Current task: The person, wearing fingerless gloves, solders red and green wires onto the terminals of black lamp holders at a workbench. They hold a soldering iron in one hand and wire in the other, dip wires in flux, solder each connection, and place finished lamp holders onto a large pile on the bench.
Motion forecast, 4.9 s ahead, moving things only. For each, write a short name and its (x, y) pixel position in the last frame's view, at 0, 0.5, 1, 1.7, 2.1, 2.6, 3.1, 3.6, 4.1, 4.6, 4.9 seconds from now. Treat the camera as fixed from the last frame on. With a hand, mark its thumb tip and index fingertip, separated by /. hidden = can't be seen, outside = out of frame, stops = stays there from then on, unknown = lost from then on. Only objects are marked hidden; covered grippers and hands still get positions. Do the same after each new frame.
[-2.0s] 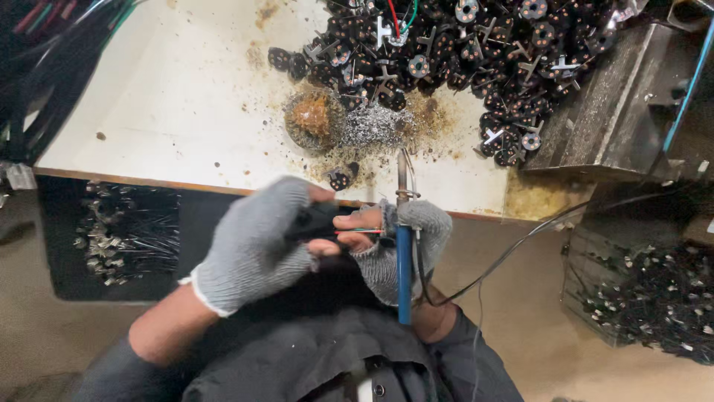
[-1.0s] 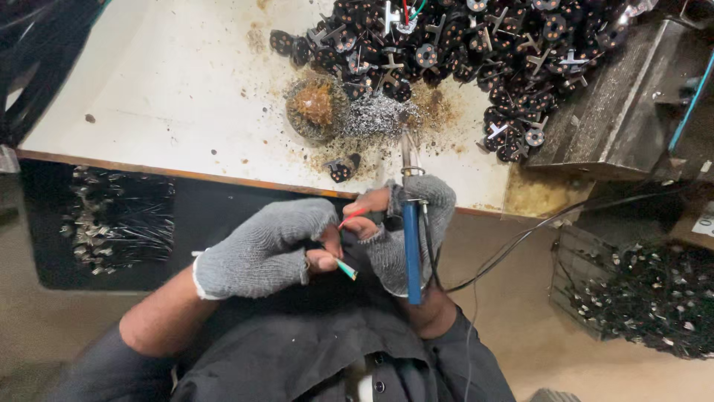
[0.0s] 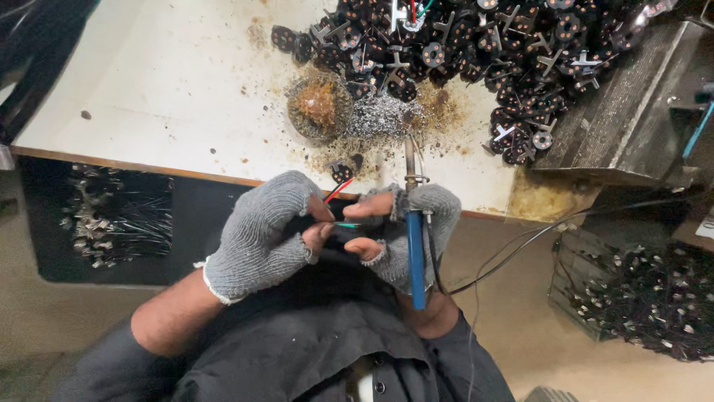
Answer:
blue-handled soldering iron: (414, 223) (406, 209) (409, 208) (411, 205) (409, 205) (415, 193) (402, 191) (392, 194) (388, 195) (391, 201) (395, 217)
cable with red and green wires: (331, 212) (328, 201) (316, 202) (322, 197) (329, 200) (269, 139) (271, 113) (266, 109) (268, 106) (320, 186) (326, 185)
left hand: (328, 228)/(321, 220) (326, 227)/(316, 214) (332, 219)/(326, 171) (336, 214)/(318, 198) (332, 211)/(320, 201) (287, 148)/(270, 152) (288, 122)/(270, 124) (285, 116)/(268, 120) (288, 114)/(268, 115) (323, 200)/(305, 190) (326, 197)/(311, 187)
right hand: (347, 244)/(366, 215) (351, 215)/(400, 184) (348, 219)/(361, 207) (350, 209)/(403, 182) (355, 207)/(404, 179) (367, 180)/(411, 171) (361, 171)/(379, 168) (342, 185)/(362, 171) (335, 190)/(357, 173) (334, 212)/(355, 177) (358, 242)/(377, 196)

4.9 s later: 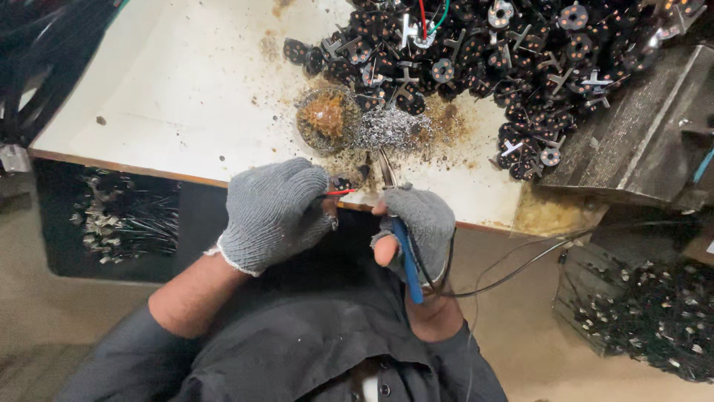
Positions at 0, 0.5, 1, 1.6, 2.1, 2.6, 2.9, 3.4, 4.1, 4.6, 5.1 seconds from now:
blue-handled soldering iron: (399, 228) (405, 208) (386, 206) (398, 223) (399, 228) (403, 224) (401, 220) (387, 204) (385, 205) (404, 223) (401, 247)
cable with red and green wires: (332, 193) (320, 191) (314, 179) (319, 194) (326, 198) (320, 203) (323, 200) (307, 190) (315, 190) (339, 188) (341, 186)
round black lamp holder: (341, 185) (341, 185) (342, 184) (344, 199) (348, 200) (347, 199) (348, 195) (345, 183) stops
left hand: (332, 205)/(317, 194) (328, 203)/(316, 191) (327, 190)/(305, 181) (325, 208)/(318, 192) (324, 212)/(321, 194) (342, 196)/(329, 191) (343, 195)/(328, 190) (305, 213)/(311, 165) (325, 201)/(307, 185) (334, 201)/(321, 195) (334, 194)/(317, 194)
right hand: (361, 252)/(382, 206) (357, 201)/(376, 189) (338, 196)/(357, 181) (342, 207)/(368, 200) (343, 207)/(357, 196) (343, 210)/(361, 196) (346, 207)/(360, 191) (336, 197)/(362, 181) (336, 199)/(360, 181) (376, 241)/(394, 188) (378, 235)/(378, 222)

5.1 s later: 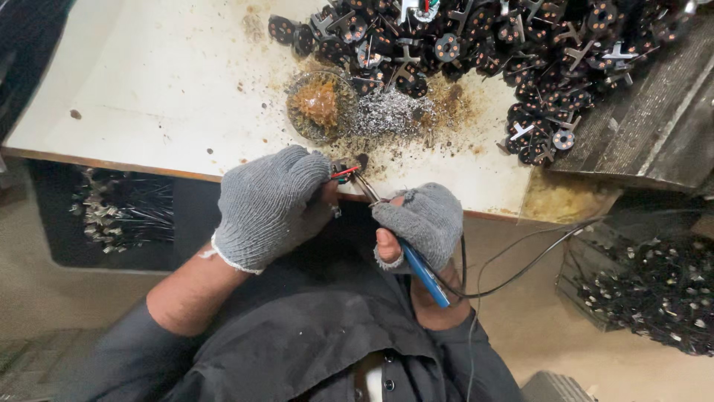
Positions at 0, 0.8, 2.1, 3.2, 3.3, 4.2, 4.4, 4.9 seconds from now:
blue-handled soldering iron: (402, 239) (391, 241) (393, 244) (410, 236) (411, 232) (401, 242) (406, 241) (418, 226)
left hand: (331, 184)/(313, 185) (338, 186)/(319, 185) (341, 192)/(323, 183) (341, 191)/(321, 184) (338, 190)/(320, 185) (345, 189)/(322, 182) (342, 194)/(322, 184) (342, 203)/(327, 188)
right hand: (377, 227)/(378, 213) (367, 234)/(370, 214) (367, 237)/(371, 220) (388, 234)/(397, 218) (386, 231)/(395, 216) (375, 229)/(382, 216) (379, 234)/(388, 219) (402, 210)/(412, 199)

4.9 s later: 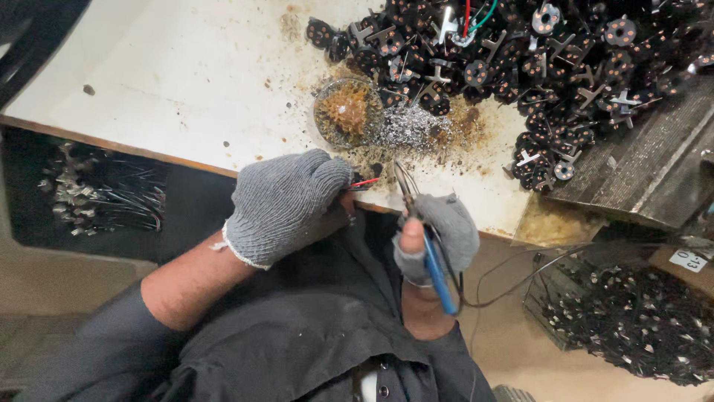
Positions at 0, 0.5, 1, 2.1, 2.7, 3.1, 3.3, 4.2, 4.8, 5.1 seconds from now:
blue-handled soldering iron: (423, 238) (412, 248) (442, 245) (425, 208) (435, 210) (428, 214) (431, 219) (431, 220) (459, 204) (450, 205)
cable with red and green wires: (357, 184) (356, 184) (357, 184) (357, 186) (349, 203) (353, 205) (356, 206) (350, 210) (276, 109) (288, 108)
round black lamp holder: (356, 180) (356, 180) (356, 180) (363, 179) (358, 192) (361, 193) (362, 195) (354, 173) (266, 43) (286, 46)
left hand: (347, 208)/(334, 191) (347, 207)/(334, 190) (349, 196)/(334, 186) (346, 203)/(333, 189) (338, 218)/(338, 201) (346, 218)/(331, 200) (342, 223)/(337, 206) (346, 227)/(336, 206) (293, 122)/(274, 117) (306, 130)/(295, 117)
right hand: (410, 222)/(417, 211) (387, 233)/(396, 220) (416, 239)/(422, 214) (377, 200)/(414, 191) (380, 199)/(431, 183) (368, 211)/(429, 186) (371, 220)/(434, 199) (371, 226)/(434, 201) (399, 183)/(463, 180) (391, 188)/(453, 182)

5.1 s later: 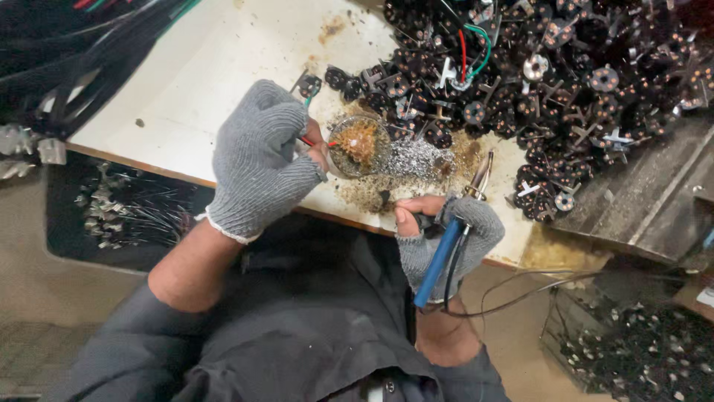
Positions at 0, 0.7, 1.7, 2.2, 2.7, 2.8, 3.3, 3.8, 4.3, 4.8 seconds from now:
blue-handled soldering iron: (454, 230) (451, 229) (423, 250) (398, 234) (401, 230) (400, 230) (396, 227) (401, 233) (405, 274) (403, 272)
cable with red and green wires: (307, 137) (312, 138) (330, 233) (341, 232) (339, 208) (343, 207) (349, 202) stops
round black lamp holder: (308, 85) (311, 90) (354, 208) (360, 230) (356, 206) (357, 205) (357, 203) (361, 205) stops
left hand: (321, 157)/(312, 145) (331, 150)/(317, 144) (335, 259)/(324, 247) (339, 249)/(335, 234) (343, 222)/(335, 209) (341, 221)/(336, 208) (346, 220)/(339, 210) (351, 209)/(337, 209) (355, 213)/(337, 212) (355, 216)/(344, 210)
right hand: (399, 212)/(458, 208) (398, 209)/(453, 209) (365, 236)/(383, 213) (362, 230)/(363, 215) (354, 223)/(371, 197) (353, 221)/(371, 202) (356, 221)/(369, 207) (354, 232)/(372, 208) (383, 259)/(383, 249) (383, 258)/(383, 244)

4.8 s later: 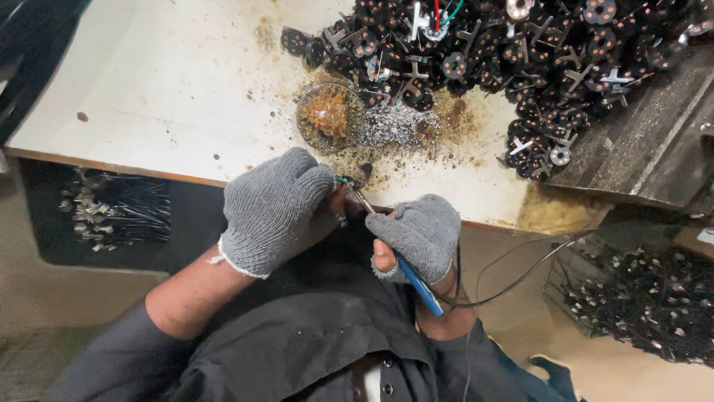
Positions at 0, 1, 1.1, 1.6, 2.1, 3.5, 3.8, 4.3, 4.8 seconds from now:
blue-handled soldering iron: (395, 249) (401, 250) (400, 250) (396, 253) (398, 252) (403, 208) (466, 178) (453, 182) (434, 198)
right hand: (374, 236)/(372, 221) (381, 244)/(382, 225) (376, 246)/(380, 225) (374, 241)/(372, 228) (374, 242)/(373, 226) (357, 197)/(363, 185) (411, 155)/(467, 143) (414, 159)/(433, 158) (399, 178)/(422, 161)

